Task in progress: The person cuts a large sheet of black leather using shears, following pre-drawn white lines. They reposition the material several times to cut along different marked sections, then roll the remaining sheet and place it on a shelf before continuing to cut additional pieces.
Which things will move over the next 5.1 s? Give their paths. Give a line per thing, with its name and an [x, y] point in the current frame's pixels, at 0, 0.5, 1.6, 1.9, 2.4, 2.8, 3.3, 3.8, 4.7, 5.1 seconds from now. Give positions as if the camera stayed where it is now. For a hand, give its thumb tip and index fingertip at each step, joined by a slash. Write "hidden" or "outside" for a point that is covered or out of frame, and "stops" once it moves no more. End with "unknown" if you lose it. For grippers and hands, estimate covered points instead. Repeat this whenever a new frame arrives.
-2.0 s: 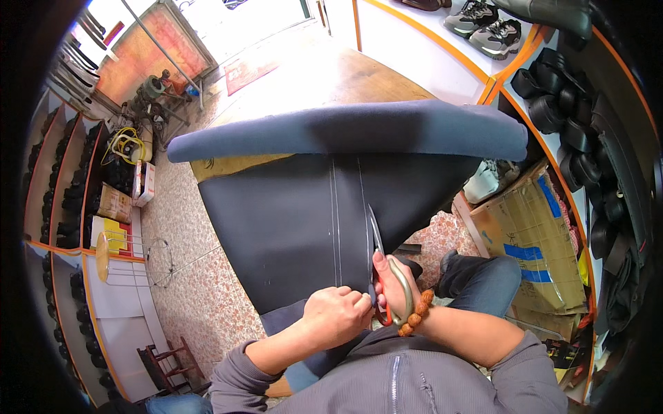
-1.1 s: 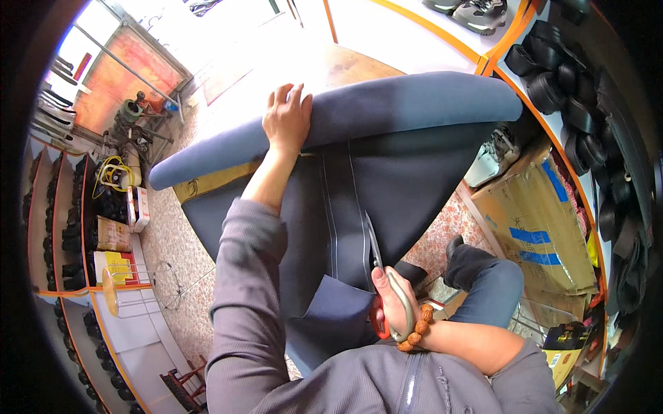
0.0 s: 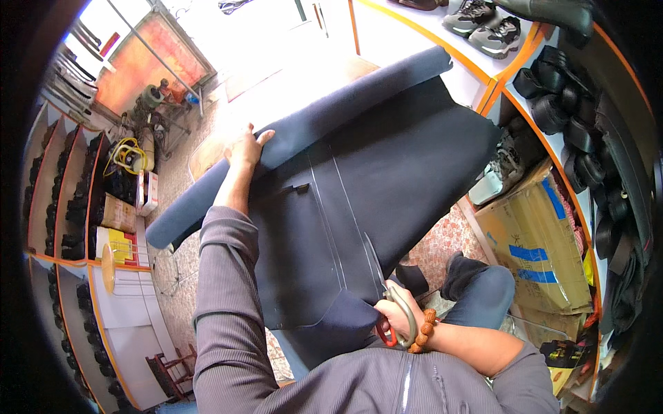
large shears with red and grey handles: [384, 292] [385, 293] [386, 291] [386, 293] [376, 280] [377, 276] [375, 275] [376, 274] [373, 270] [374, 268]
partly rolled black leather sheet: [321, 160] [313, 148] [302, 177] [300, 175] [300, 172] [302, 171] [302, 171] [308, 169] [313, 166] [315, 166]
left hand: [271, 132]/[250, 129] [266, 128]/[248, 115] [364, 292]/[356, 267] [376, 285]/[362, 265] [366, 287]/[360, 284] [362, 289]/[353, 290] [363, 291]/[355, 292] [362, 292]/[353, 293] stops
right hand: [375, 305]/[377, 301] [375, 308]/[373, 298] [383, 279]/[378, 296] [383, 283]/[384, 296] [369, 271]/[369, 286] [371, 269]/[372, 287] [368, 268]/[372, 285] [368, 270]/[373, 286] [368, 261]/[370, 282] [366, 261]/[370, 284]

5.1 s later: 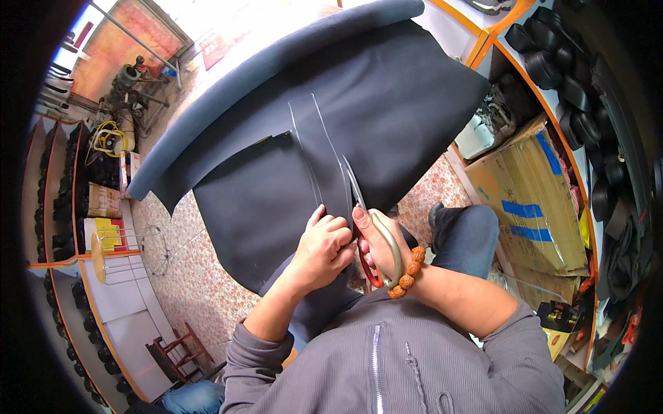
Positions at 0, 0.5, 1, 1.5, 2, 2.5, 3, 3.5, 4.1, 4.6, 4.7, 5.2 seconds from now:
large shears with red and grey handles: [366, 215] [358, 198] [360, 197] [354, 182] [354, 181] [348, 166] [347, 166] [344, 153] [343, 152] [341, 141] stops
partly rolled black leather sheet: [297, 109] [292, 100] [294, 99] [292, 98] [291, 99] stops
left hand: [352, 247]/[342, 249] [354, 249]/[340, 251] [353, 250]/[337, 252] [352, 253]/[336, 253] [351, 253]/[335, 254] [349, 256]/[335, 256] [347, 258]/[335, 257] stops
right hand: [357, 208]/[362, 234] [355, 184]/[358, 214] [355, 183]/[356, 213] [350, 164]/[349, 197] [347, 166]/[349, 198] [342, 147]/[343, 181] [340, 149]/[343, 181] [336, 131]/[334, 167] [334, 135]/[337, 169] [331, 120]/[327, 153] [331, 121]/[329, 155] [330, 122]/[332, 156]

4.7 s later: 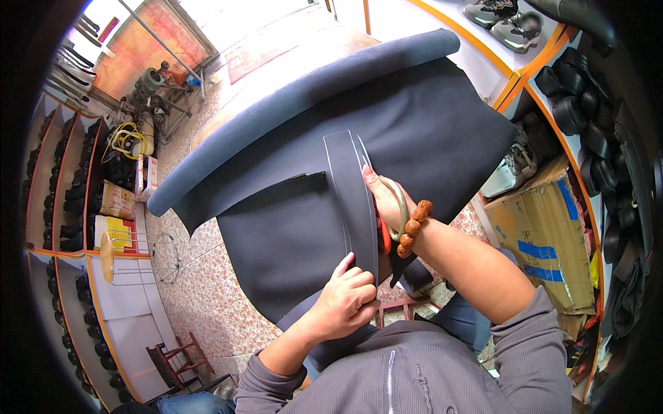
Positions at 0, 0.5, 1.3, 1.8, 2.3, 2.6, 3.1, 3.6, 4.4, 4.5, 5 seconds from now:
large shears with red and grey handles: [375, 186] [375, 186] [372, 175] [368, 163] [374, 175] [401, 241] [418, 258] [404, 267] [410, 236] [412, 235] [418, 234]
partly rolled black leather sheet: [325, 136] [326, 136] [324, 134] [321, 133] [316, 138] [329, 181] [323, 210] [329, 192] [319, 194] stops
left hand: [376, 305]/[363, 304] [376, 305]/[361, 306] [375, 306]/[365, 305] [375, 307]/[365, 305] [375, 314]/[368, 311] [339, 362]/[336, 359] [379, 288]/[364, 281] [363, 252]/[362, 255] [366, 255]/[361, 260] stops
right hand: [367, 165]/[362, 198] [366, 167]/[365, 199] [360, 157]/[357, 184] [359, 145]/[349, 173] [364, 152]/[361, 182] [395, 220]/[392, 246] [415, 259]/[414, 268] [408, 259]/[393, 275] [410, 243]/[423, 247] [411, 246]/[423, 245] [420, 253]/[426, 242]

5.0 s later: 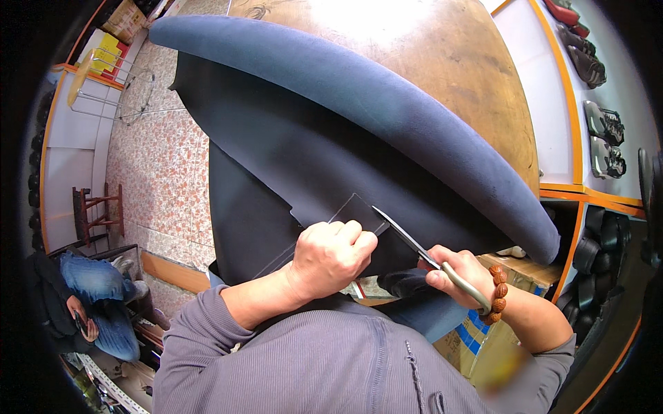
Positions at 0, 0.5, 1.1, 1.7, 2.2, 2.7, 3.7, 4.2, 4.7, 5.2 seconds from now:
large shears with red and grey handles: [427, 258] [415, 250] [413, 249] [411, 247] [410, 244] [500, 155] [510, 178] [503, 319] [495, 313] [491, 314]
partly rolled black leather sheet: [354, 135] [353, 132] [351, 131] [348, 129] [348, 127] [331, 126] [399, 142] [471, 211] [463, 204] [458, 203]
black leather piece with white outlines: hidden hidden hidden hidden hidden hidden [263, 178] [219, 144] [247, 162] [251, 208]
left hand: [362, 246]/[358, 249] [361, 248]/[355, 252] [360, 250]/[354, 253] [359, 249]/[352, 253] [358, 248]/[353, 251] [322, 269]/[311, 262] [176, 252]/[179, 244] [67, 78]/[69, 55] [148, 177]/[179, 148] [223, 148]/[240, 139]
right hand: [421, 281]/[425, 267] [408, 272]/[414, 255] [403, 274]/[413, 254] [400, 271]/[412, 252] [397, 265]/[410, 252] [484, 177]/[502, 148] [485, 190]/[500, 168] [490, 312]/[497, 305] [482, 310]/[490, 301] [479, 310]/[486, 301]

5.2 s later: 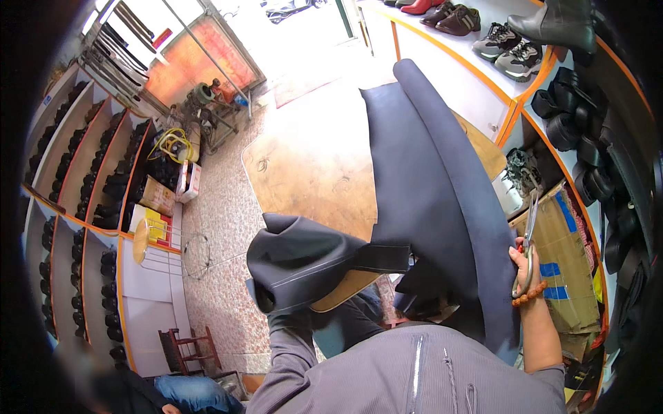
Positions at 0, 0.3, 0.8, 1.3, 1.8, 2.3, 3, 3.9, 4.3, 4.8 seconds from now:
large shears with red and grey handles: [527, 246] [527, 247] [526, 252] [555, 241] [441, 291] [422, 269] [426, 258] [434, 242] [435, 236] [440, 238]
black leather piece with white outlines: [306, 259] [287, 258] [294, 165] [320, 186] [329, 182] [331, 190] stops
left hand: [278, 229]/[285, 225] [254, 221]/[260, 216] [285, 190]/[287, 187] [380, 252]/[400, 252] [380, 242]/[398, 243] [378, 250]/[395, 246] [377, 252]/[395, 251] [375, 250]/[396, 244] [377, 252]/[397, 247] [375, 239]/[382, 234]
right hand: [512, 251]/[516, 241] [512, 253]/[518, 242] [511, 254]/[518, 242] [541, 243]/[540, 226] [434, 297]/[433, 296] [423, 267]/[412, 274] [430, 253]/[416, 269] [435, 241]/[441, 256] [434, 238]/[449, 251] [438, 242]/[450, 251]

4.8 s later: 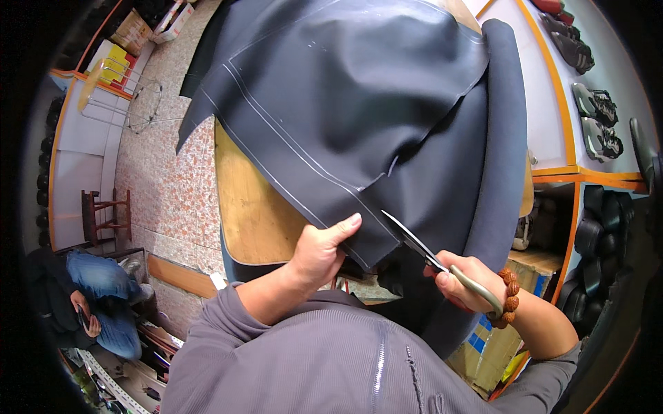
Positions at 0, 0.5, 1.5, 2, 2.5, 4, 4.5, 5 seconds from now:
large shears with red and grey handles: [435, 264] [435, 265] [432, 265] [419, 256] [413, 253] [416, 259] [481, 283] [527, 311]
black leather piece with white outlines: [331, 114] [333, 114] [333, 108] [331, 111] [331, 110] [329, 105] [326, 83] [317, 30]
left hand: [353, 213]/[364, 206] [356, 217]/[361, 205] [356, 223]/[357, 203] [358, 225]/[358, 204] [358, 227]/[359, 205] [336, 224]/[344, 211] [245, 217]/[267, 203] [285, 124]/[283, 75]
right hand: [435, 277]/[432, 280] [435, 279]/[432, 280] [428, 286]/[428, 278] [415, 276]/[418, 268] [406, 278]/[415, 261] [405, 281]/[412, 268] [482, 295]/[464, 281] [513, 314]/[530, 308]

